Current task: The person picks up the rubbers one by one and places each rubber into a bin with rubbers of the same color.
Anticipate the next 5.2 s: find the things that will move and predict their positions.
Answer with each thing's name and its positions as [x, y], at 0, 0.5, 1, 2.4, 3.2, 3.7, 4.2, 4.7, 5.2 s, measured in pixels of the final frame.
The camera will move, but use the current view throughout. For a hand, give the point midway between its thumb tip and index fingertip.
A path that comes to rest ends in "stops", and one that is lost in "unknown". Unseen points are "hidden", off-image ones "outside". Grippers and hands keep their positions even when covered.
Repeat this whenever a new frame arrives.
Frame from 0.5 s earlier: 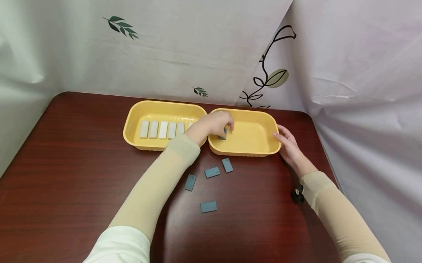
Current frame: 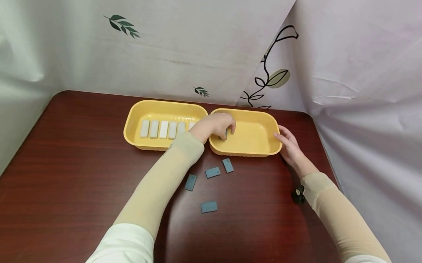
left hand: [225, 137] [225, 136] [225, 137] [231, 138] [222, 166] [219, 184] [217, 202] [214, 209] [213, 210]

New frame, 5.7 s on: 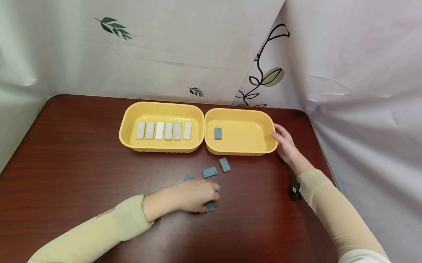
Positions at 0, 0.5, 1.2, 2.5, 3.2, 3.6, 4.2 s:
blue-grey rectangular rubber: [208, 207] [207, 206] [213, 194] [224, 144] [228, 135] stops
left hand: [209, 212] [206, 211] [212, 198] [225, 143] [229, 131] stops

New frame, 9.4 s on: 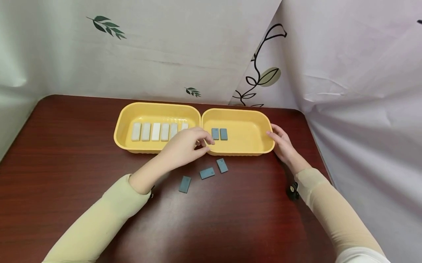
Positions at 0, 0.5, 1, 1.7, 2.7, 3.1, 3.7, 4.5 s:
blue-grey rectangular rubber: [185, 184] [185, 184] [185, 184] [185, 183] [185, 184] [186, 186] [197, 180] [221, 148]
left hand: [208, 147] [194, 164] [187, 178] [182, 183] [181, 184] [184, 186] [197, 179] [222, 145]

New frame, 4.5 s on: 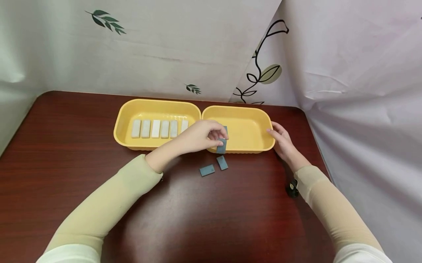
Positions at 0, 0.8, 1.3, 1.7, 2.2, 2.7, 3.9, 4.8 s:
blue-grey rectangular rubber: [222, 146] [234, 131] [236, 129] [235, 130] stops
left hand: [222, 143] [234, 126] [236, 125] [236, 125] [234, 126] stops

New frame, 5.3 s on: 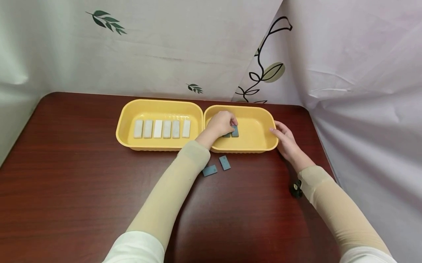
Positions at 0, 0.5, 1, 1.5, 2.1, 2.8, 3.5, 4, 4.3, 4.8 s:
left hand: [233, 127] [235, 125] [238, 121] [234, 127] [221, 142] [213, 166] [208, 169] [210, 170] stops

